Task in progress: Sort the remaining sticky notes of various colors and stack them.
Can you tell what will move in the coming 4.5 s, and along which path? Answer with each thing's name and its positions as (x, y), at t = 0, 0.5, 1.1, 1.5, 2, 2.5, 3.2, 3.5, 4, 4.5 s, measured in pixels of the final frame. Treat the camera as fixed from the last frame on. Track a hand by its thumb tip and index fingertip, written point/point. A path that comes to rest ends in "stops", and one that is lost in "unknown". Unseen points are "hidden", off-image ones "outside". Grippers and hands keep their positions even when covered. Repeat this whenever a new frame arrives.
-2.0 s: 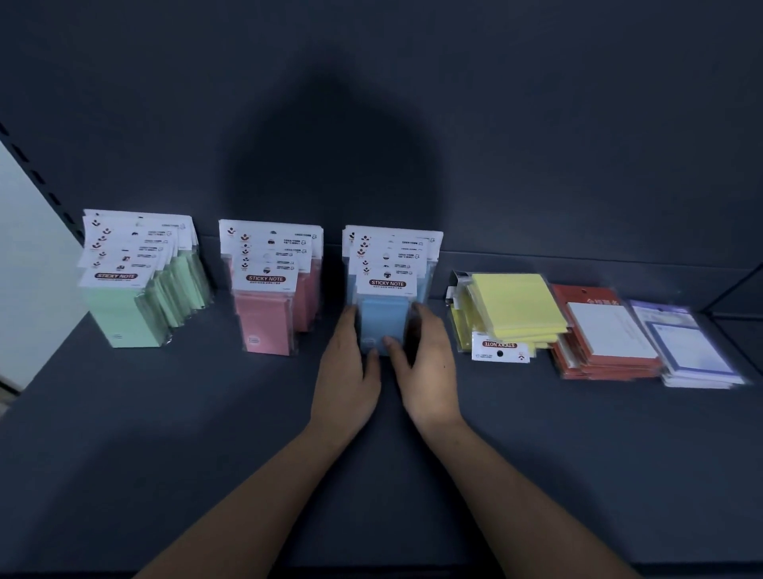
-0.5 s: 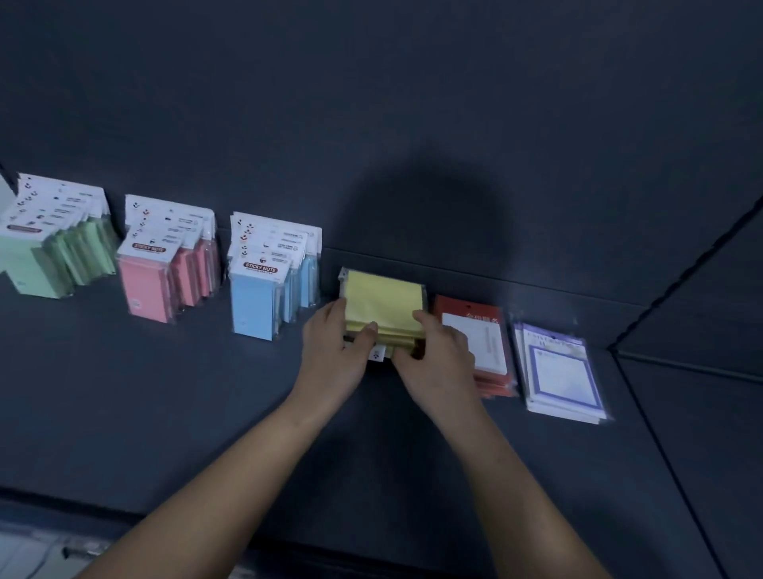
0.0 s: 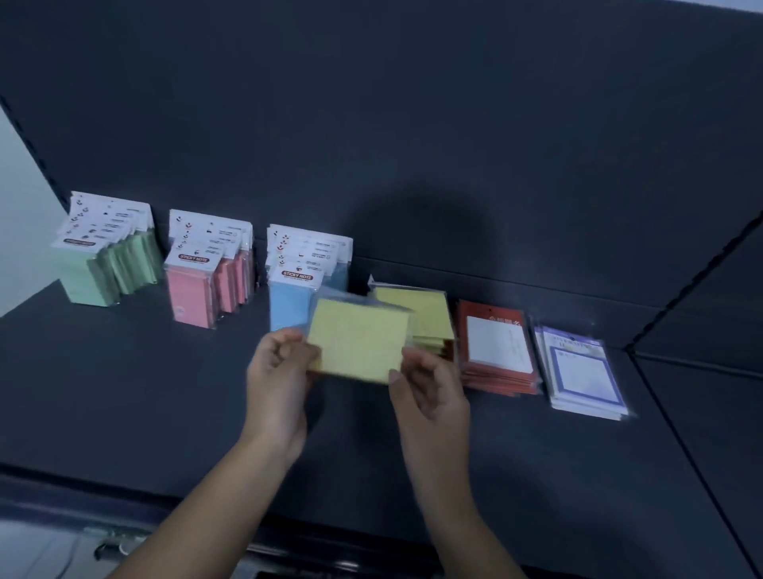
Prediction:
wide yellow sticky note pack: (359, 340) (218, 417) (206, 422) stops
wide yellow sticky note pack: (416, 313) (416, 313) (409, 313) (411, 317) (380, 327) (238, 394) (228, 409) (229, 395) (214, 387) (214, 387)
left hand: (313, 348)/(306, 335) (218, 424)/(216, 376) (396, 344)/(398, 320) (398, 325)/(387, 314) (331, 340)/(327, 318) (189, 392)/(203, 359) (219, 413)/(215, 379) (216, 415)/(219, 383) (355, 347)/(351, 312) (409, 319)/(401, 314)
right hand: (388, 372)/(395, 351) (276, 441)/(266, 429) (423, 335)/(439, 316) (408, 345)/(419, 318) (404, 339)/(424, 311) (262, 390)/(271, 369) (214, 447)/(248, 409) (233, 452)/(257, 419) (401, 333)/(416, 309) (411, 366)/(401, 335)

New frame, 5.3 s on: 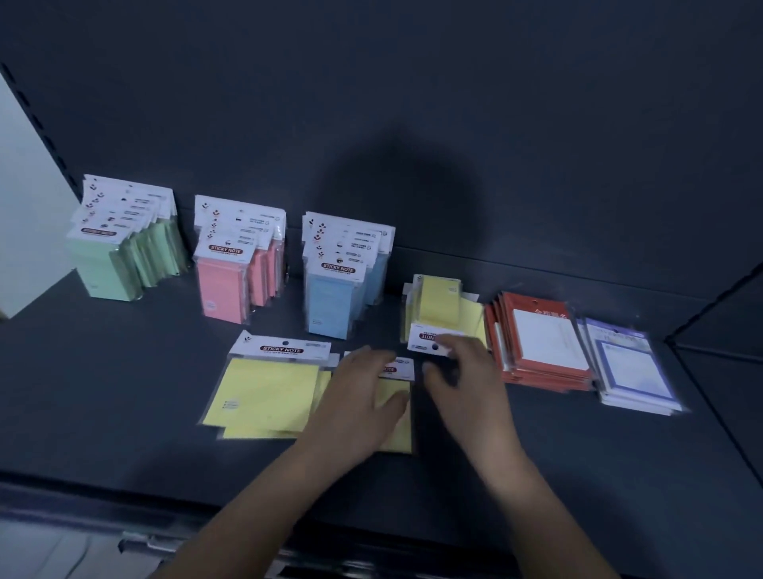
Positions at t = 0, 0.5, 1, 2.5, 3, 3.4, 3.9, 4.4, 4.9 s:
square yellow sticky note pack: (384, 408) (378, 444) stops
narrow yellow sticky note pack: (438, 306) (423, 321) (463, 439) (471, 468) stops
square yellow sticky note pack: (467, 318) (467, 318) (467, 318) (381, 402) (388, 412) stops
wide yellow sticky note pack: hidden hidden (480, 341) (480, 341) (480, 341) (463, 320) (459, 372) (258, 398) (253, 414)
left hand: (406, 379)/(402, 336) (415, 319)/(407, 315) (452, 420)/(453, 394) (382, 351)/(367, 343) (405, 385)/(369, 331) (437, 319)/(423, 307) (414, 378)/(409, 319) (235, 364)/(233, 338) (312, 353)/(297, 308)
right hand: (429, 360)/(433, 330) (442, 369)/(439, 347) (471, 399)/(492, 386) (398, 379)/(412, 355) (428, 364)/(434, 336) (463, 341)/(473, 326) (468, 350)/(467, 334) (303, 367)/(316, 316) (406, 339)/(414, 318)

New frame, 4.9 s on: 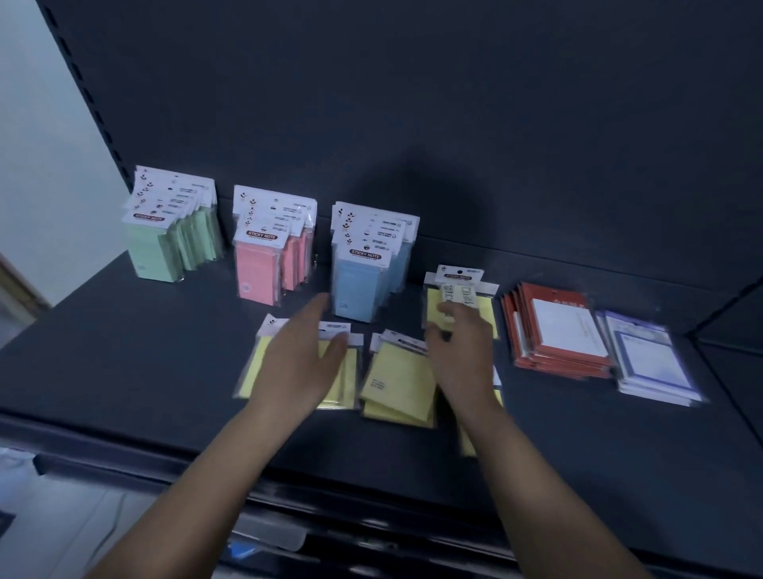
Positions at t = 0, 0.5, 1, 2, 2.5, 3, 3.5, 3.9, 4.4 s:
wide yellow sticky note pack: (298, 369) (321, 368) (321, 368) (321, 368) (321, 368) (321, 368) hidden hidden hidden
narrow yellow sticky note pack: (459, 295) (472, 309) (503, 374) (490, 410) stops
wide yellow sticky note pack: (471, 313) (471, 313) (471, 313) (470, 303) (497, 277) (326, 346) (304, 366) (313, 370) (298, 368)
left hand: (342, 329)/(329, 288) (454, 309)/(446, 305) (488, 400)/(497, 358) (455, 305)/(440, 296) (488, 307)/(502, 286) (293, 341)/(291, 313) (287, 362)/(278, 337) (312, 365)/(316, 344) (288, 381)/(276, 333)
right hand: (429, 322)/(436, 303) (472, 329)/(472, 314) (506, 354)/(502, 348) (480, 346)/(481, 330) (489, 277)/(477, 273) (341, 335)/(364, 298) (333, 355)/(354, 340) (351, 364)/(366, 330) (328, 373)/(334, 329)

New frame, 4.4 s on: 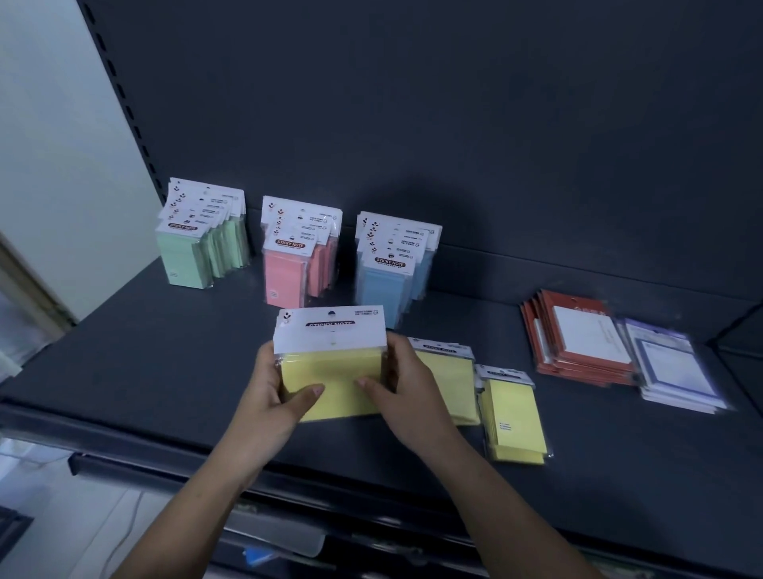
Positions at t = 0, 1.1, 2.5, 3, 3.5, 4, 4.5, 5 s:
square yellow sticky note pack: (447, 383) (447, 383) (488, 301) (488, 297) (488, 297) (488, 297) (488, 297) hidden
narrow yellow sticky note pack: (514, 412) (514, 412) (514, 412) (522, 433) (511, 364) (484, 321) stops
wide yellow sticky note pack: (333, 371) (492, 282) (494, 256) (494, 256) (494, 256) (494, 256) (494, 256) hidden
left hand: (320, 385)/(308, 338) (455, 304)/(449, 282) (457, 319)/(447, 286) (495, 381)/(480, 372) (498, 398)/(506, 343) (460, 347)/(457, 312) (462, 338)/(459, 299) (543, 356)/(551, 343)
right hand: (357, 377)/(363, 334) (514, 296)/(537, 260) (504, 315)/(514, 293) (548, 408)/(539, 411) (509, 380)/(517, 354) (491, 330)/(504, 310) (490, 327)/(515, 298) (607, 344)/(607, 327)

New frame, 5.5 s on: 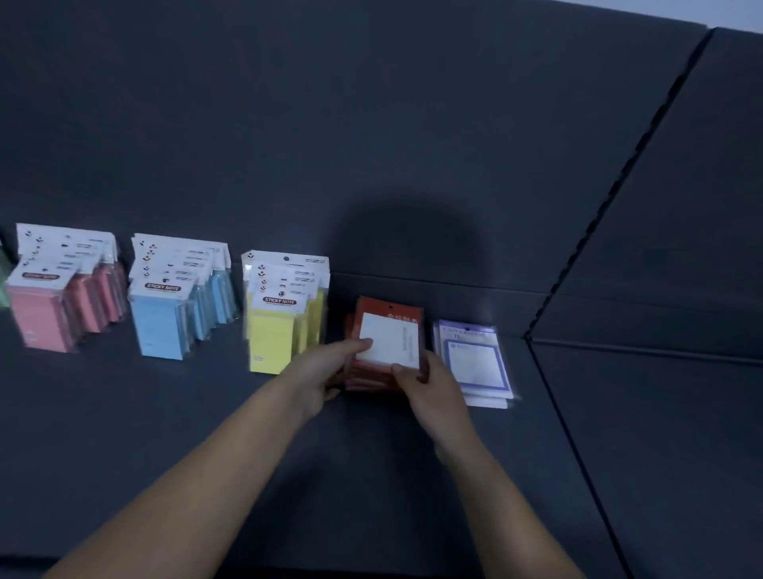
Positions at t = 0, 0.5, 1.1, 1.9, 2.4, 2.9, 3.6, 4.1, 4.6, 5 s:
stack of red notepad packs: (387, 343) (388, 394) (375, 408) (387, 305) stops
stack of purple notepad packs: (475, 363) (475, 363) (475, 363) (475, 363) (475, 363) (470, 362) (465, 380) (464, 388) (479, 343) (473, 318)
left hand: (374, 344)/(371, 351) (377, 440)/(372, 385) (376, 452)/(351, 363) (382, 333)/(365, 302) (381, 331)/(343, 301) (462, 394)/(443, 361) (449, 421)/(448, 378) (446, 420)/(442, 375) (470, 376)/(441, 330) (472, 348)/(442, 311)
right hand: (395, 367)/(398, 346) (383, 413)/(402, 360) (375, 454)/(391, 384) (383, 328)/(408, 304) (380, 334)/(430, 308) (497, 376)/(510, 355) (494, 411)/(489, 385) (476, 423)/(482, 387) (489, 378)/(502, 348) (486, 347)/(494, 322)

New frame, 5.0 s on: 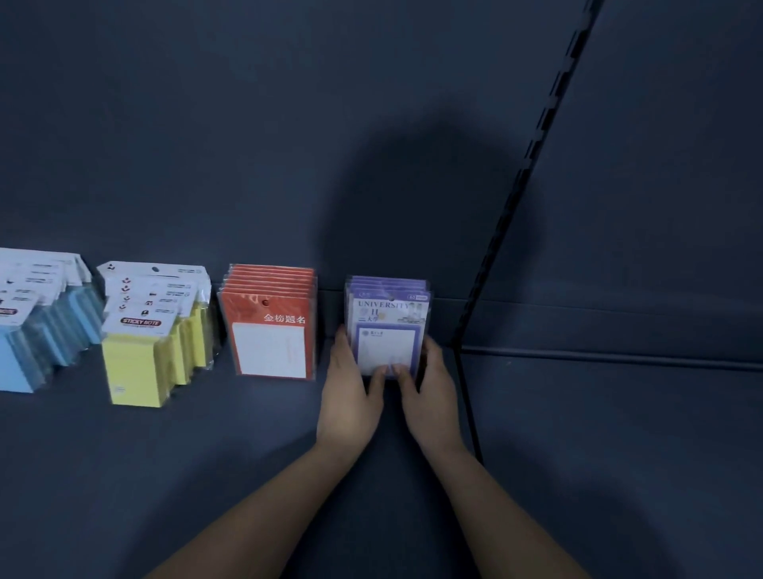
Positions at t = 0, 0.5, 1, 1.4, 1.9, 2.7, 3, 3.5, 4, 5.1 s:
left hand: (382, 365)/(350, 323) (381, 360)/(359, 320) (376, 362)/(362, 315) (371, 369)/(360, 317) (373, 388)/(338, 340) (123, 407)/(87, 355) (125, 411)/(118, 361) (111, 413)/(106, 356) outside outside
right hand: (398, 363)/(410, 333) (393, 359)/(411, 327) (387, 358)/(414, 324) (385, 357)/(426, 315) (390, 371)/(424, 329) (139, 420)/(162, 362) (144, 410)/(176, 357) (148, 417)/(173, 351) outside/(46, 346) outside

